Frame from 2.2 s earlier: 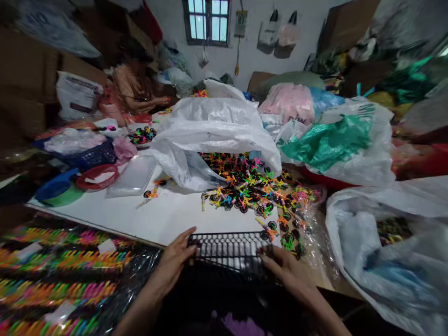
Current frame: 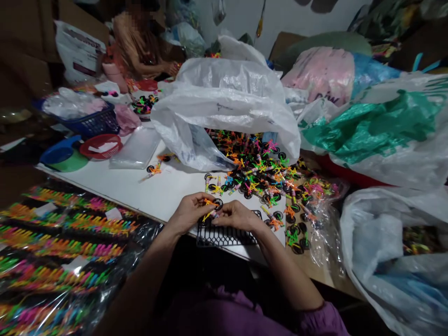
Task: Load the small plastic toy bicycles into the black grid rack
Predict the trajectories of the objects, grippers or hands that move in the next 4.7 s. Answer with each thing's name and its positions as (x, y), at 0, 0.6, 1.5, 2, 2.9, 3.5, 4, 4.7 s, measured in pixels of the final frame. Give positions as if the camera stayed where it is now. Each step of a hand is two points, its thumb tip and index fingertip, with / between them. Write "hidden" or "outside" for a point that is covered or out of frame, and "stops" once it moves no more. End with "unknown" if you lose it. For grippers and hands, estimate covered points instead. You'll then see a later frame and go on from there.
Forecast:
black grid rack: (227, 231) (235, 225) (231, 225) (230, 221) (223, 224) (222, 218) (227, 218) (227, 215)
yellow and orange toy bicycle: (212, 206) (210, 205) (199, 210) (200, 207) (193, 212) (193, 200) (195, 200) (200, 202)
yellow and green toy bicycle: hidden hidden hidden hidden (215, 193) (210, 190) (210, 219) (198, 230)
left hand: (217, 205)/(215, 200) (207, 240)/(207, 230) (204, 236)/(205, 225) (205, 237)/(206, 225) (201, 246)/(203, 232) (201, 233)/(201, 219) (197, 235)/(200, 219) (192, 231)/(197, 220)
right hand: (210, 224)/(213, 223) (203, 213)/(203, 211) (204, 181)/(204, 178) (196, 181)/(195, 181) (218, 188)/(217, 188) (218, 197)/(216, 192) (201, 227)/(196, 224) (201, 236)/(194, 231)

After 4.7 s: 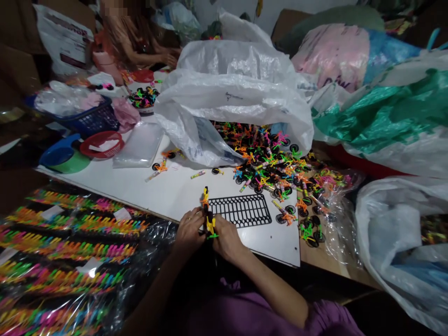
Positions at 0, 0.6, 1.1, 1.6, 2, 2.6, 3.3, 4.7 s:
black grid rack: (238, 211) (245, 222) (244, 224) (249, 220) (247, 223) (248, 222) (241, 220) (239, 214)
yellow and green toy bicycle: (211, 227) (210, 225) (210, 228) (213, 215) (211, 218) hidden hidden (208, 223)
yellow toy bicycle with orange handlebars: hidden hidden hidden hidden hidden hidden (222, 178) (234, 176)
left hand: (205, 228)/(209, 217) (198, 231)/(203, 214) (203, 226)/(212, 218) (216, 212)/(203, 193) (211, 214)/(205, 197) (217, 210)/(216, 197) (205, 212)/(207, 200) (195, 170)/(195, 169)
right hand: (215, 233)/(207, 229) (210, 230)/(208, 228) (211, 229)/(207, 225) (214, 233)/(213, 233) (242, 174)/(238, 172) (241, 175)/(236, 173) (224, 182)/(219, 178) (239, 175)/(234, 174)

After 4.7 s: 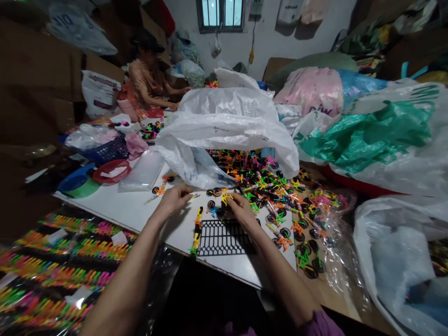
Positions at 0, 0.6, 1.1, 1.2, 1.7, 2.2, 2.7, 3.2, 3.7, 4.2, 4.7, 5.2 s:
black grid rack: (225, 237) (225, 237) (225, 237) (225, 237) (225, 237) (225, 237) (230, 237) (233, 240) (233, 250) (229, 238) (220, 227) (226, 233)
yellow toy bicycle with orange handlebars: (224, 198) (218, 198) (201, 205) (201, 210) (202, 206) (232, 200) (212, 214) (207, 218) (204, 234) (203, 220) (195, 208) (197, 211)
small candy tube with yellow tip: (194, 195) (191, 193) (194, 212) (194, 216) (196, 217) hidden hidden hidden hidden hidden hidden hidden
left hand: (189, 193)/(190, 191) (196, 193)/(195, 195) (197, 210)/(199, 207) (198, 215)/(200, 212) (196, 206)/(196, 202) (193, 218)/(188, 202) (201, 222)/(208, 217) (206, 227)/(209, 226) (204, 249)/(210, 243) (204, 229)/(209, 225) (198, 220)/(203, 218) (199, 222)/(205, 220)
right hand: (228, 197)/(224, 196) (221, 194)/(222, 199) (200, 203)/(205, 208) (200, 206)/(205, 211) (208, 202)/(207, 201) (217, 212)/(215, 212) (212, 225)/(208, 222) (208, 231)/(208, 228) (223, 222)/(220, 222) (227, 198)/(223, 196) (232, 188)/(232, 185) (250, 183)/(252, 177)

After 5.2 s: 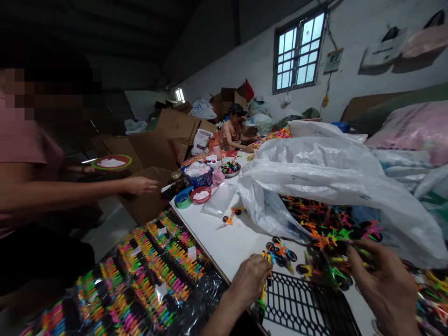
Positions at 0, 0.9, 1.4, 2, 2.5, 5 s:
yellow toy bicycle with orange handlebars: (267, 258) (272, 265) (275, 270) stops
green toy bicycle with yellow handlebars: (357, 254) (284, 263) (288, 278) (291, 292) (284, 310) hidden
left hand: (271, 272)/(276, 272) (291, 280)/(274, 241) (289, 298)/(279, 289) (281, 304)/(271, 286) (276, 316)/(282, 307) unknown
right hand: (344, 249)/(345, 242) (295, 282)/(289, 274) (291, 301)/(290, 296) (292, 316)/(290, 314) (284, 324)/(277, 314) unknown

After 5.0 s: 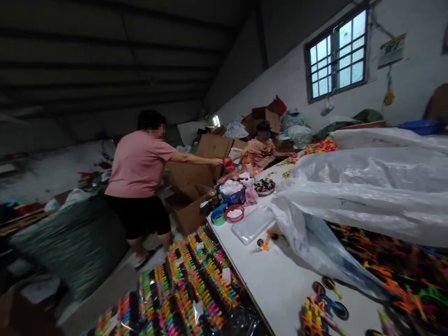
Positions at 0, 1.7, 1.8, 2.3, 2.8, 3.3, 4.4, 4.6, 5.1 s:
orange toy bicycle with blue handlebars: hidden (344, 300) (353, 314) (336, 329) (327, 317) (325, 316) hidden hidden (331, 316)
yellow and pink toy bicycle: hidden hidden hidden hidden hidden hidden (368, 281) (362, 286) outside

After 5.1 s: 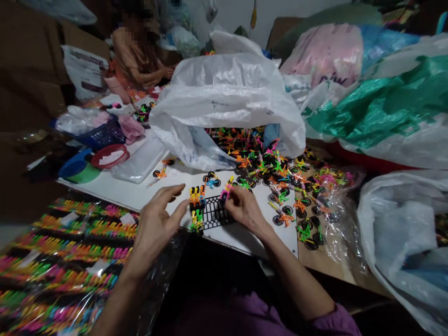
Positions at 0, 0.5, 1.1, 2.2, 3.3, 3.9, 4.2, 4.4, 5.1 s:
black grid rack: (221, 209) (228, 209) (230, 208) (231, 215) (231, 213) (233, 221) (235, 221) (235, 224) (226, 218)
yellow and pink toy bicycle: (228, 189) (209, 222) (209, 218) hidden (209, 229) stops
green toy bicycle with blue handlebars: hidden (230, 191) (230, 191) (219, 188) (210, 199) (210, 202) (211, 200) (214, 202) (206, 200)
green toy bicycle: hidden (247, 186) (247, 186) (247, 186) (247, 186) (247, 186) (247, 186) (254, 188) (256, 188)
left hand: (193, 201)/(190, 185) (207, 231)/(210, 222) (214, 230)/(217, 226) (217, 198)/(212, 195) (208, 206)/(210, 198) (212, 211)/(214, 205) (213, 211)/(215, 204) (214, 215)/(215, 210) (206, 209)/(207, 204)
right hand: (226, 202)/(223, 201) (212, 227)/(208, 226) (214, 231)/(211, 231) (224, 198)/(222, 194) (213, 209)/(208, 205) (214, 212)/(214, 212) (212, 213)/(212, 212) (237, 200)/(232, 197) (263, 187)/(261, 187)

